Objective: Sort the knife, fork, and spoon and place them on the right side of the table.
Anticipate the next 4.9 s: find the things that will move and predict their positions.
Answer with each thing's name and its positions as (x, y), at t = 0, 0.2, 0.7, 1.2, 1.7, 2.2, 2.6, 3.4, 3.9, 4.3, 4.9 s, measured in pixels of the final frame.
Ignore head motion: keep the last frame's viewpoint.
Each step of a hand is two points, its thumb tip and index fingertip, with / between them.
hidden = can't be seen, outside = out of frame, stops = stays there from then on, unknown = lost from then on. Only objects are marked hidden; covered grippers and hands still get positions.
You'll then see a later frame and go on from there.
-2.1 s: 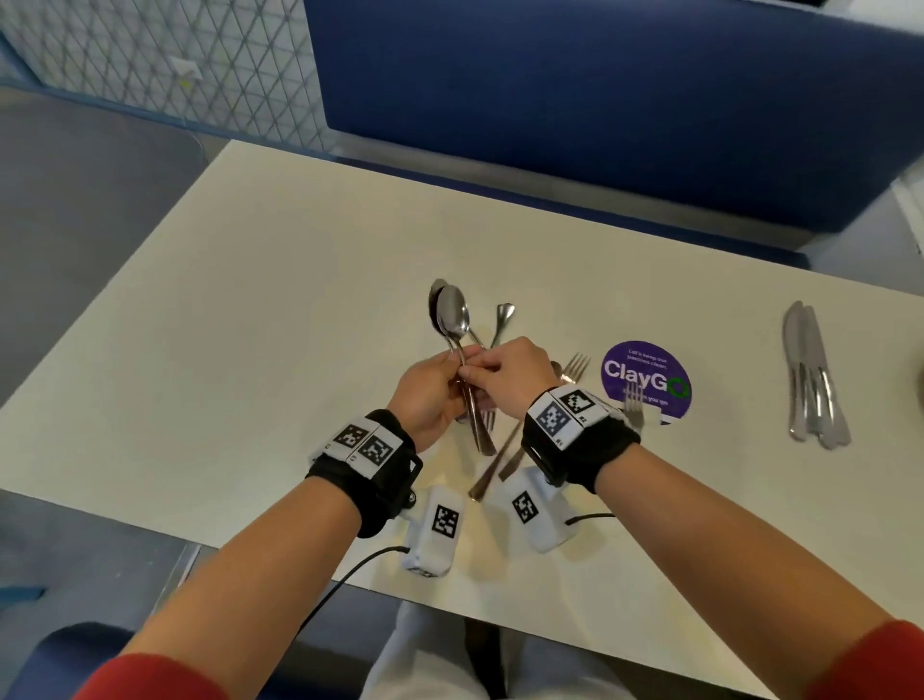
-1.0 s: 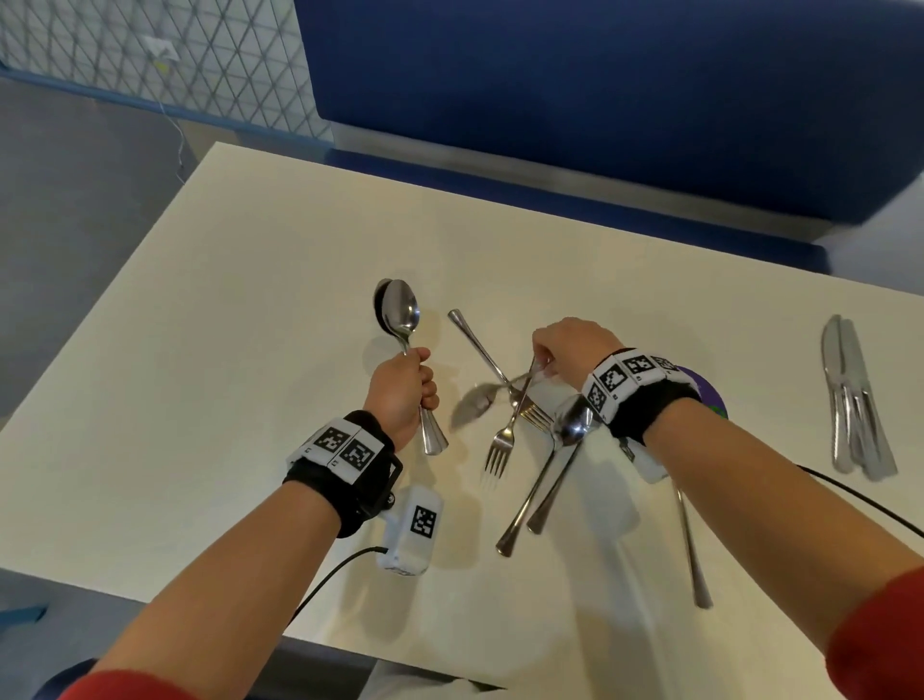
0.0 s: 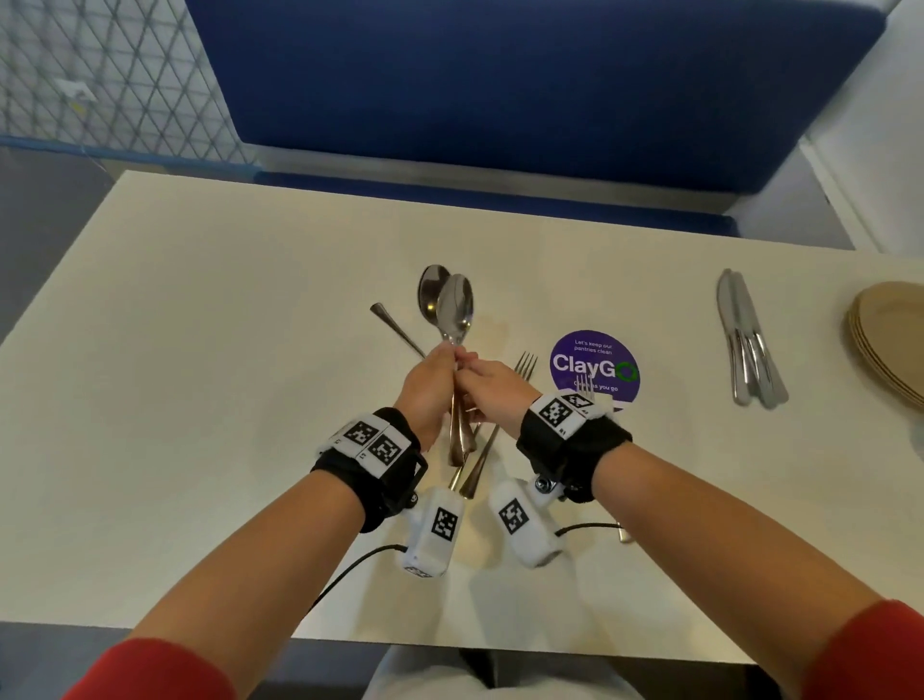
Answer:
bunch of metal spoons: (449, 346) (500, 363) (563, 357) (578, 371) (634, 390) (620, 375) (609, 355) (679, 330) (814, 348) (815, 348) (790, 329)
metal spoon: (458, 473) (458, 473) (495, 429) (580, 368) hidden hidden hidden hidden hidden hidden hidden
left hand: (450, 344)/(477, 359) (476, 354)/(481, 381) (473, 431)/(469, 447) (576, 368)/(577, 371) (626, 395)/(629, 404) (624, 377)/(619, 385) (610, 340)/(602, 354) (696, 333)/(646, 326) (823, 344)/(819, 359) (773, 323)/(747, 329) (738, 345)/(718, 328)
right hand: (451, 374)/(437, 381) (487, 375)/(482, 387) (563, 363)/(547, 368) (571, 378)/(566, 388) (619, 404)/(630, 412) (610, 396)/(606, 396) (616, 371)/(607, 374) (683, 358)/(667, 336) (829, 369)/(814, 381) (812, 363)/(807, 376) (790, 352)/(786, 363)

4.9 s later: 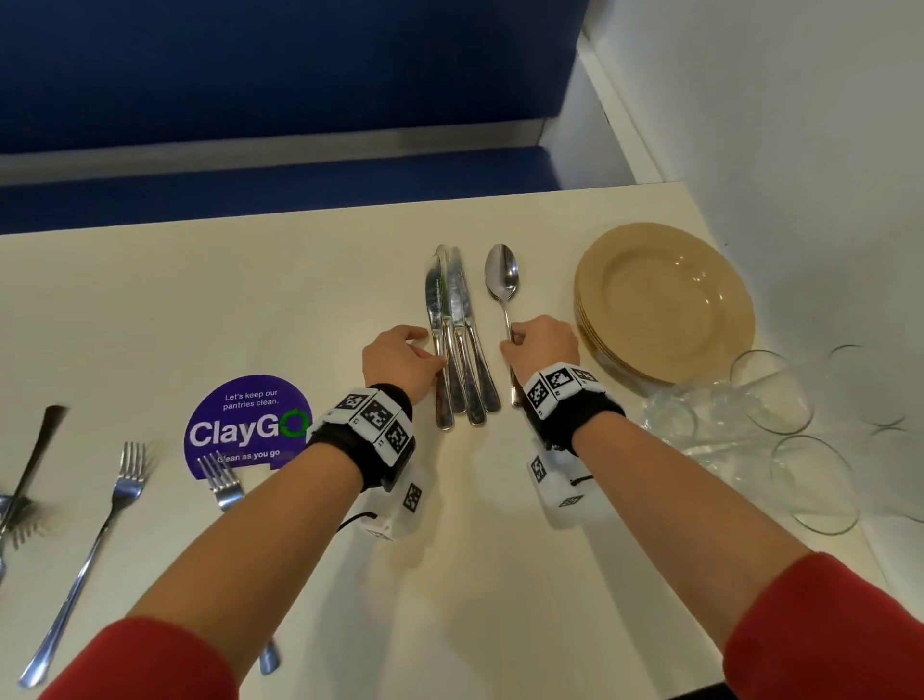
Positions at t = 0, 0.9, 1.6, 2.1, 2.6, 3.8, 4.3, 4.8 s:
bunch of metal spoons: (507, 315) (482, 322) stops
metal fork: (14, 508) (14, 508) (14, 508) (14, 508) (14, 508) outside outside (48, 497)
metal fork: (90, 556) (90, 556) (82, 555) (78, 554) (26, 583) hidden hidden hidden
metal fork: (238, 541) (238, 541) (238, 541) (249, 551) (93, 538) (134, 475) (126, 493) (78, 494)
left hand: (441, 352)/(426, 331) (429, 355)/(418, 339) (183, 446)/(152, 419) (104, 543)/(98, 540) (95, 541)/(99, 525) outside outside (33, 505)/(40, 497)
right hand: (510, 342)/(510, 356) (492, 351)/(491, 367) (259, 454)/(286, 463) (235, 545)/(249, 551) (82, 531)/(80, 531) (98, 456)/(106, 460) (101, 492)/(105, 480) (45, 494)/(54, 479)

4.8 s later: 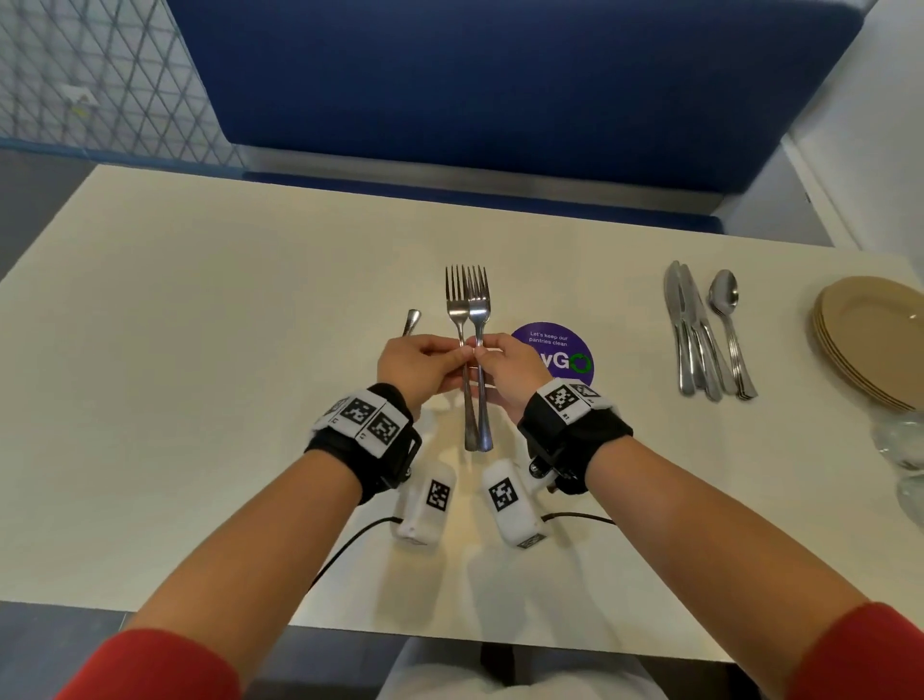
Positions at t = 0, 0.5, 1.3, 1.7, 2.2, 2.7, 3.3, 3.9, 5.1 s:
metal fork: (410, 326) (410, 326) (403, 369) (477, 338) (609, 369) hidden hidden hidden hidden
metal fork: (481, 358) (481, 355) (519, 359) (524, 358) (598, 369) (722, 357) (780, 349) (775, 325) (757, 336)
left hand: (469, 353)/(464, 351) (485, 340)/(477, 344) (397, 369)/(390, 364) (473, 351)/(472, 354) (593, 373)/(590, 374) (730, 363)/(731, 360) (794, 361)/(811, 373) (753, 320)/(739, 325) (693, 327)/(667, 311)
right hand: (475, 348)/(465, 345) (485, 353)/(466, 341) (518, 355)/(504, 346) (521, 345)/(510, 344) (598, 350)/(577, 349) (730, 346)/(708, 341) (796, 327)/(762, 332) (783, 325)/(767, 328) (773, 339)/(783, 340)

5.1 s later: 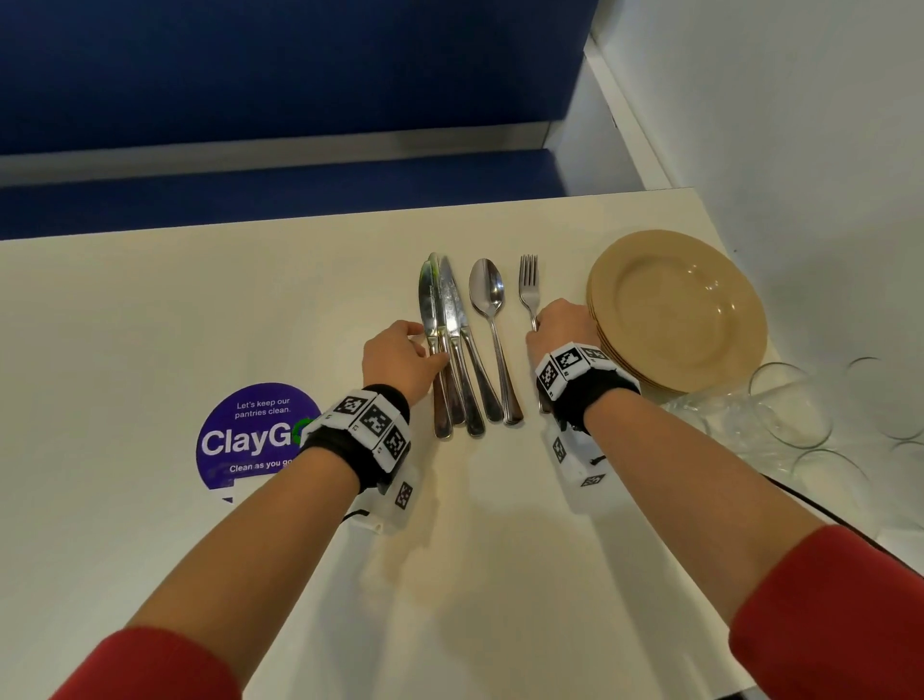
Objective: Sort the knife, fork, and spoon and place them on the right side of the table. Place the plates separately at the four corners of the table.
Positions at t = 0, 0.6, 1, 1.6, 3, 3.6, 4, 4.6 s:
tan plate: (677, 309) (677, 309) (677, 309) (677, 311) (313, 422) (373, 562) (345, 611) (333, 628)
tan plate: hidden hidden hidden hidden (303, 437) (55, 488) (108, 538) outside
left hand: (446, 346)/(421, 327) (451, 347)/(424, 327) (461, 328)/(425, 302) (632, 298)/(581, 282) (142, 420)/(220, 415) outside outside outside
right hand: (545, 335)/(545, 343) (526, 334)/(537, 335) (528, 315)/(538, 298) (595, 389)/(605, 374) (410, 423)/(421, 392) (442, 547)/(454, 521) (404, 602)/(443, 553) (68, 584)/(101, 543)

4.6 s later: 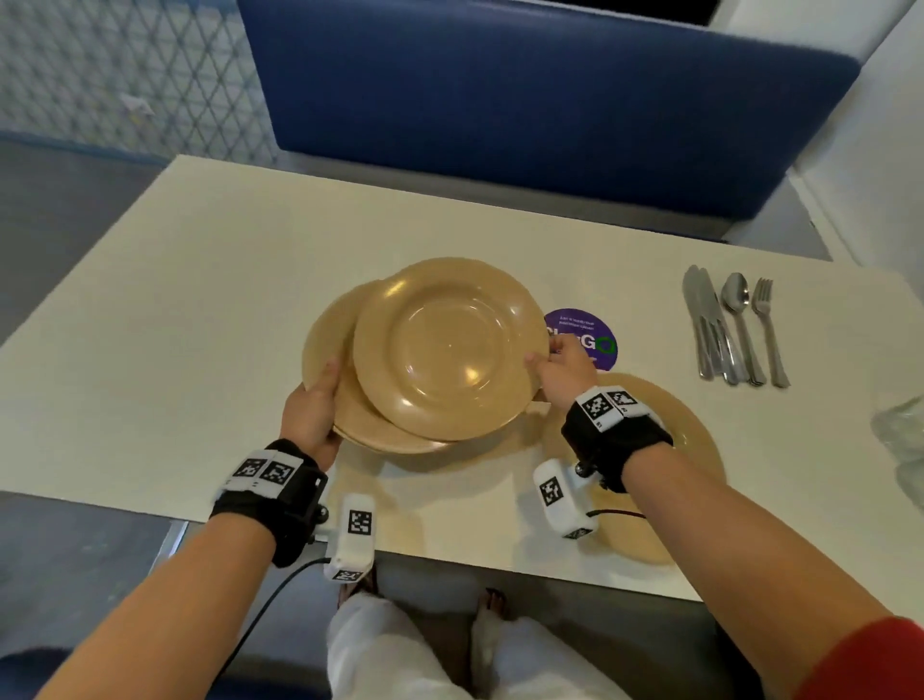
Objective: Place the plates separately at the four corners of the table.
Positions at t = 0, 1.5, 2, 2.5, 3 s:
tan plate: (450, 348) (267, 394) stops
tan plate: (387, 369) (509, 248) (546, 255) (573, 259) (560, 258)
left hand: (341, 355)/(348, 366) (299, 217)/(304, 230) (318, 242)/(286, 231) (321, 240)/(278, 229) (291, 250)/(274, 249)
right hand: (529, 354)/(537, 343) (537, 274)/(549, 287) (568, 298)/(577, 308) (594, 299)/(615, 310) (569, 305)/(605, 306)

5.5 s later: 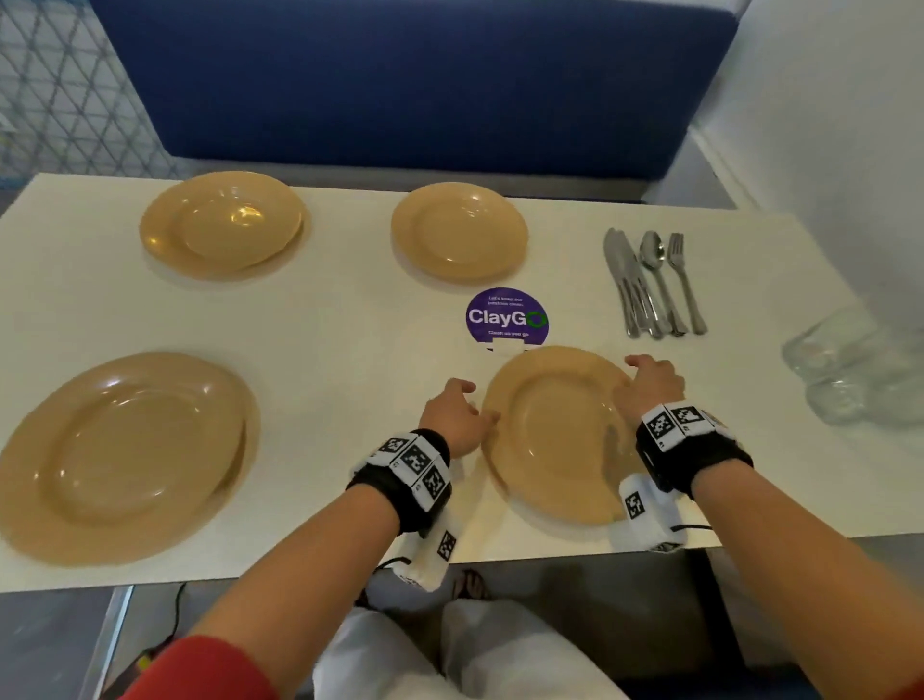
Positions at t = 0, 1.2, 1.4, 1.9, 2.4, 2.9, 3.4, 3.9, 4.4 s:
tan plate: (569, 433) (499, 449) stops
tan plate: (459, 231) (459, 231) (459, 231) (459, 231) (456, 226) (460, 229) (452, 223) (442, 215) (412, 207)
left hand: (498, 410)/(470, 387) (414, 442)/(411, 410) (413, 441)/(411, 411) (349, 364)/(333, 356) (159, 252)/(129, 276) (174, 278)/(154, 268) (166, 278)/(138, 271) (140, 267)/(123, 273) (81, 390)/(81, 373)
right hand: (621, 387)/(627, 361) (576, 443)/(571, 418) (574, 441)/(571, 417) (534, 359)/(544, 341) (471, 284)/(474, 290) (477, 292)/(487, 292) (478, 290)/(485, 283) (473, 275)/(491, 289) (272, 359)/(280, 358)

